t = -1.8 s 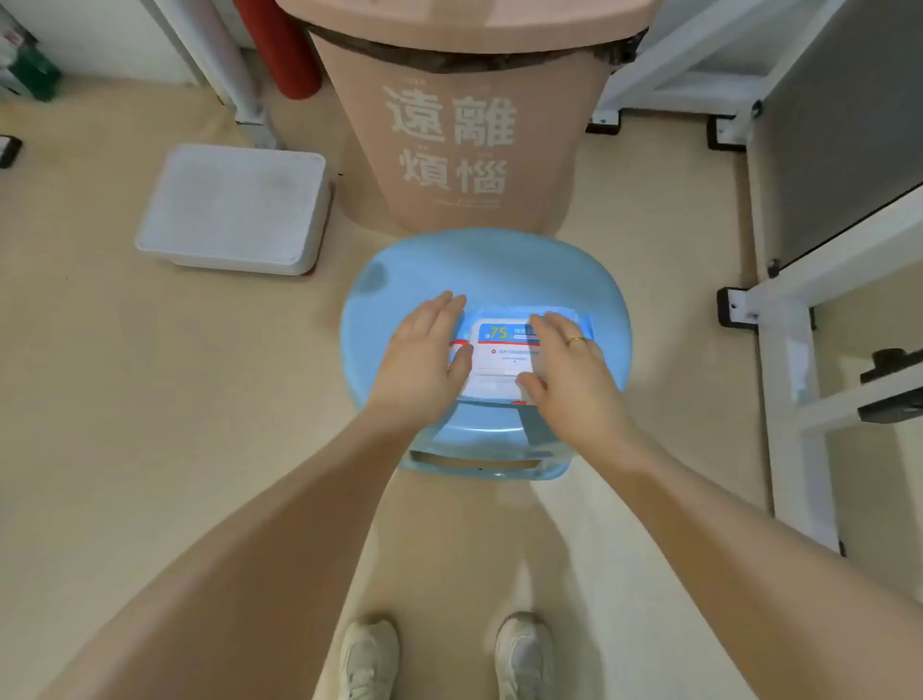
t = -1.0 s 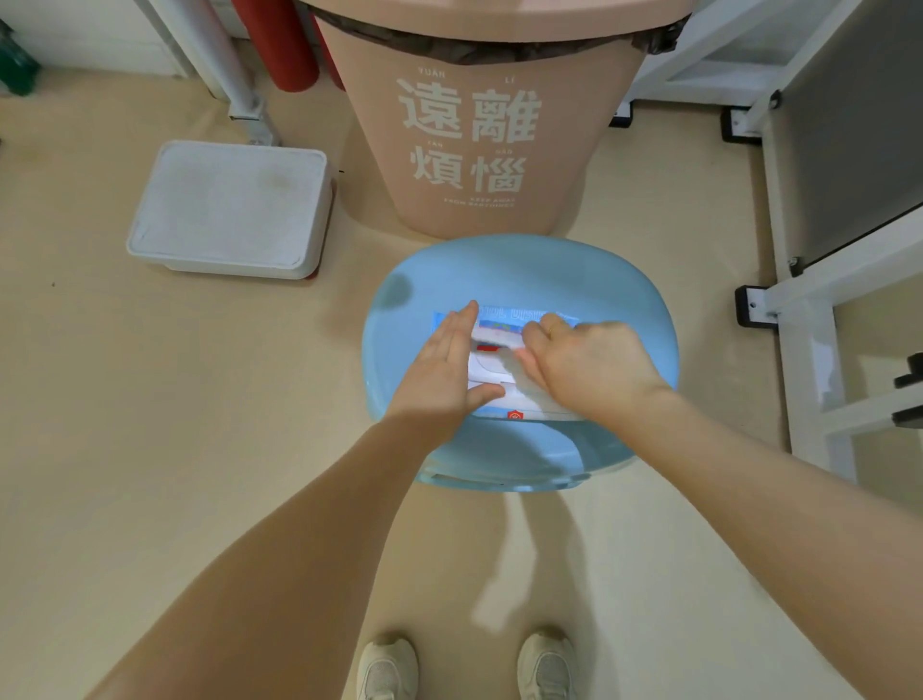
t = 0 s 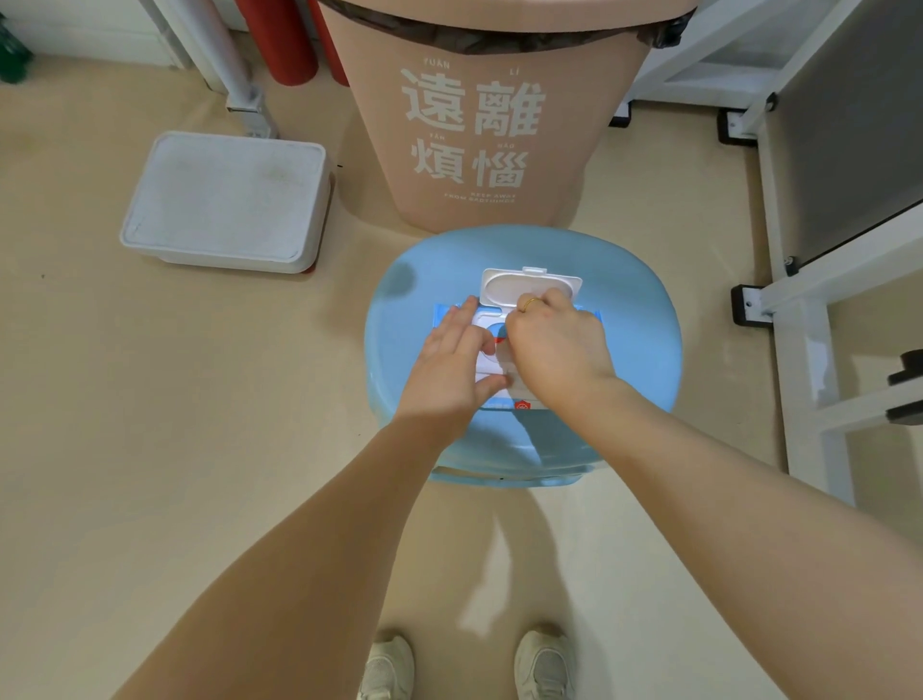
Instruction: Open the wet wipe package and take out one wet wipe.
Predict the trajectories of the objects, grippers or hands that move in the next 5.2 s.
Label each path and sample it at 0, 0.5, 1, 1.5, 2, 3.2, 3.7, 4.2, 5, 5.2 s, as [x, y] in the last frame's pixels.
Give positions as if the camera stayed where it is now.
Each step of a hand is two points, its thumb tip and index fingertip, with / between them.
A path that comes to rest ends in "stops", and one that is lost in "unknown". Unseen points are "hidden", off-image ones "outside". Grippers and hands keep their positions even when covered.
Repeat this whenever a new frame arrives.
blue and white wet wipe package: [505, 358] [507, 358] [506, 359] [505, 359] [506, 360] [535, 355] [534, 354] [538, 352] [554, 354] [562, 353]
white wet wipe: hidden hidden hidden hidden [504, 351] [575, 370] [600, 345] [731, 260] [701, 336] [691, 329]
left hand: [500, 371]/[486, 350] [497, 371]/[487, 344] [503, 369]/[484, 334] [500, 366]/[488, 334] [497, 370]/[487, 339] [493, 372]/[502, 328] [516, 359]/[524, 332] [513, 329]/[505, 329] [530, 321]/[534, 291] [536, 284]/[539, 234]
right hand: [518, 329]/[519, 322] [534, 337]/[530, 345] [533, 328]/[515, 338] [504, 324]/[514, 326] [508, 341]/[510, 344] [617, 315]/[613, 331] [597, 349]/[608, 367] [795, 237]/[806, 253] [702, 273]/[704, 298] [689, 272]/[694, 289]

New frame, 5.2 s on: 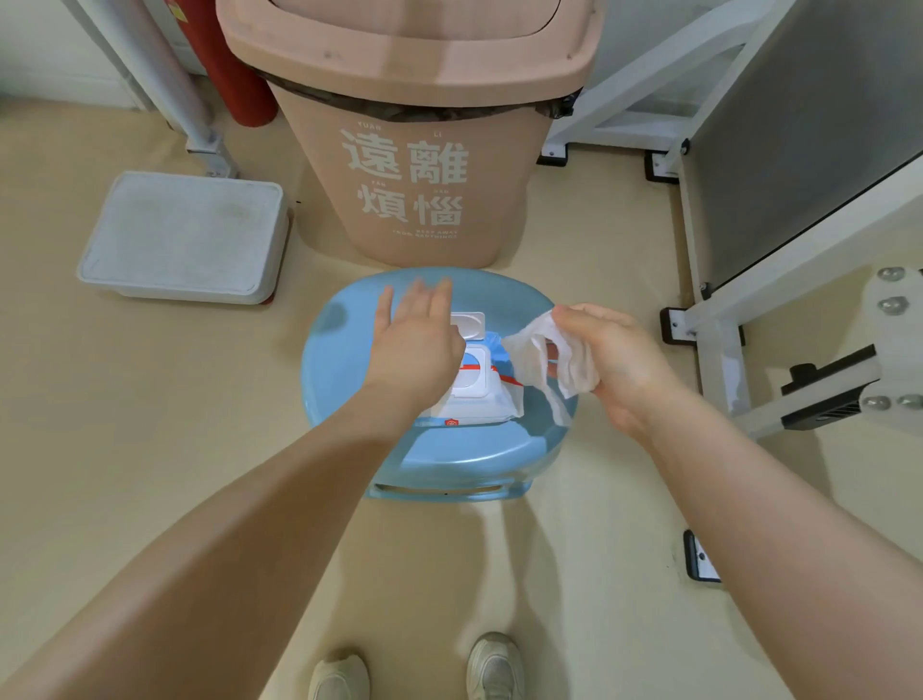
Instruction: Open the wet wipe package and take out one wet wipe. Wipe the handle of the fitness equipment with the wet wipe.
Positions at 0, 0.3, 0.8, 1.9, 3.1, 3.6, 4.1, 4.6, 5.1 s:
blue and white wet wipe package: [461, 381] [451, 379] [438, 382] stops
white wet wipe: [551, 361] [547, 367] [516, 446] hidden hidden hidden hidden hidden hidden
left hand: [441, 322]/[445, 280] [447, 379]/[455, 355] [544, 406]/[533, 401] unknown
right hand: [550, 314]/[548, 329] [545, 330]/[545, 332] [662, 247]/[557, 360] unknown

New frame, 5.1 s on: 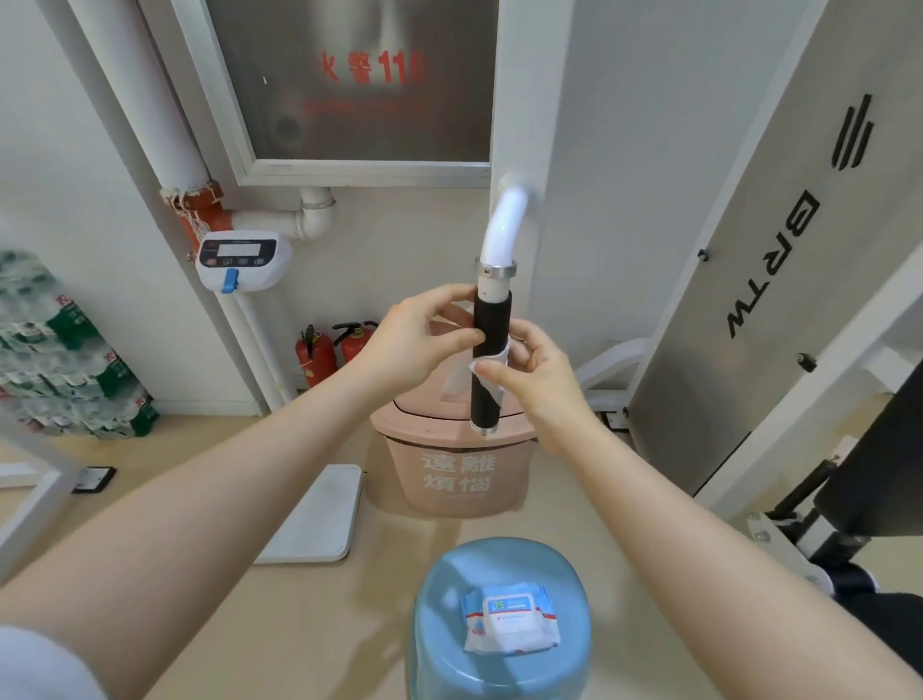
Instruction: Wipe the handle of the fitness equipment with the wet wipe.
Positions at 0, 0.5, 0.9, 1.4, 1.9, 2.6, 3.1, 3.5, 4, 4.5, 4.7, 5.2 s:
white wet wipe: [487, 368] [486, 410] [508, 407] [502, 322] [491, 317] [483, 300] [492, 336] [508, 333] [508, 373] [508, 395] [509, 366] [502, 423]
left hand: [479, 335]/[489, 294] [495, 336]/[502, 295] [499, 337]/[509, 297] [467, 326]/[485, 303] [389, 334]/[417, 321] [443, 314]/[470, 272] [461, 316]/[473, 267] [473, 322]/[489, 271] [477, 320]/[492, 272] [480, 325]/[493, 272] [479, 325]/[493, 274] [483, 328]/[494, 295]
right hand: [474, 366]/[486, 328] [472, 415]/[478, 391] [494, 407]/[491, 396] [508, 371]/[493, 316] [502, 359]/[504, 333] [507, 344]/[491, 301] [501, 339]/[473, 317] [510, 328]/[497, 324] [499, 362]/[488, 365] [509, 387]/[473, 375] [518, 365]/[490, 324] [497, 424]/[467, 390]

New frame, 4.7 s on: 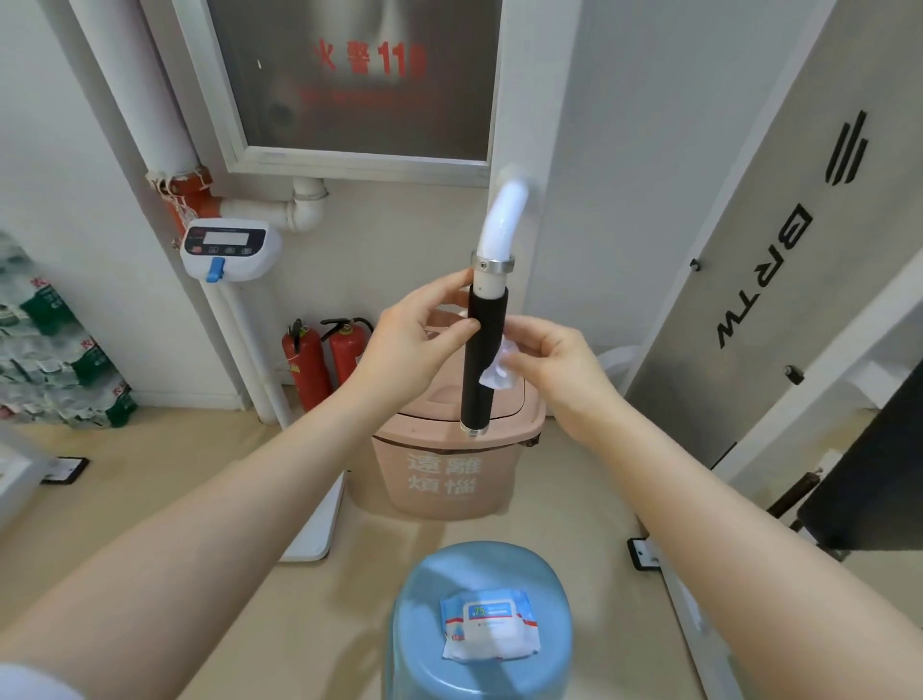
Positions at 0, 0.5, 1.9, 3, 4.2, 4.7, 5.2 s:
white wet wipe: [499, 367] [490, 425] [456, 313] [481, 365] [508, 354] [500, 347] [491, 378]
left hand: [470, 322]/[487, 269] [474, 325]/[487, 292] [403, 330]/[442, 308] [470, 345]/[478, 259] [486, 353]/[482, 317] [475, 348]/[470, 310] [472, 348]/[464, 306]
right hand: [509, 365]/[482, 322] [484, 426]/[455, 390] [465, 344]/[439, 331] [497, 347]/[481, 315] [499, 344]/[485, 336] [491, 351]/[486, 341] [486, 376]/[461, 353]

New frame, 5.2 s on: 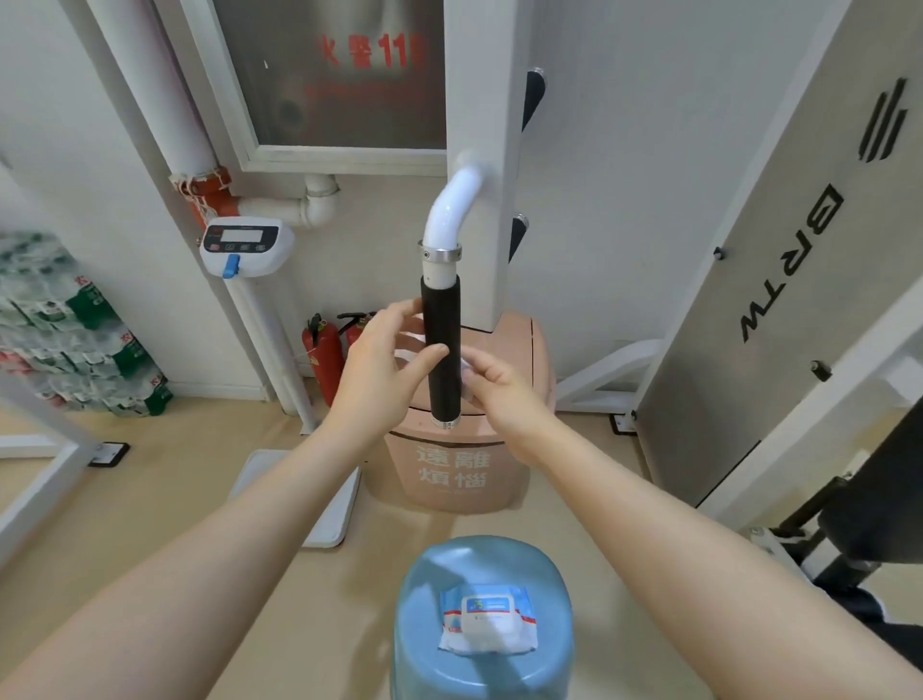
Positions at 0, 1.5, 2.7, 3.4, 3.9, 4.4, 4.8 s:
white wet wipe: [464, 371] [476, 231] [463, 225] [470, 210] [490, 234] [478, 260] [479, 246]
left hand: [439, 340]/[432, 298] [484, 227]/[492, 171] [453, 222]/[465, 168] stops
right hand: [461, 369]/[434, 346] [519, 243]/[473, 241] [475, 259]/[454, 243] [479, 232]/[463, 215] [499, 243]/[485, 251] [471, 256]/[470, 250] [476, 249]/[464, 246]

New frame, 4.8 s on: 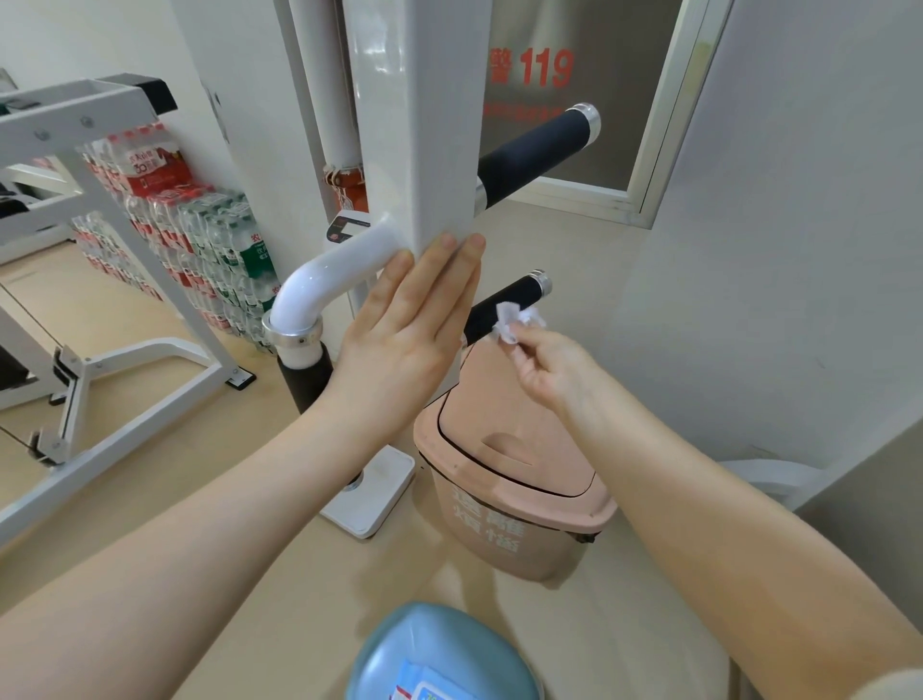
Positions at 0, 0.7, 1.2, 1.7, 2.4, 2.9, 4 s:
white wet wipe: [515, 322] [483, 303] [606, 234] [553, 153] [530, 156] [504, 125] [548, 115]
left hand: [438, 303]/[460, 247] [438, 301]/[458, 245] [459, 229]/[479, 219] [487, 206]/[491, 191] [461, 205]/[472, 184] [460, 200]/[468, 185] [466, 211]/[478, 183]
right hand: [506, 326]/[501, 316] [496, 334]/[462, 317] [628, 231]/[616, 216] [569, 193]/[528, 152] [543, 137]/[525, 163] [554, 197]/[483, 174] [613, 159]/[562, 117]

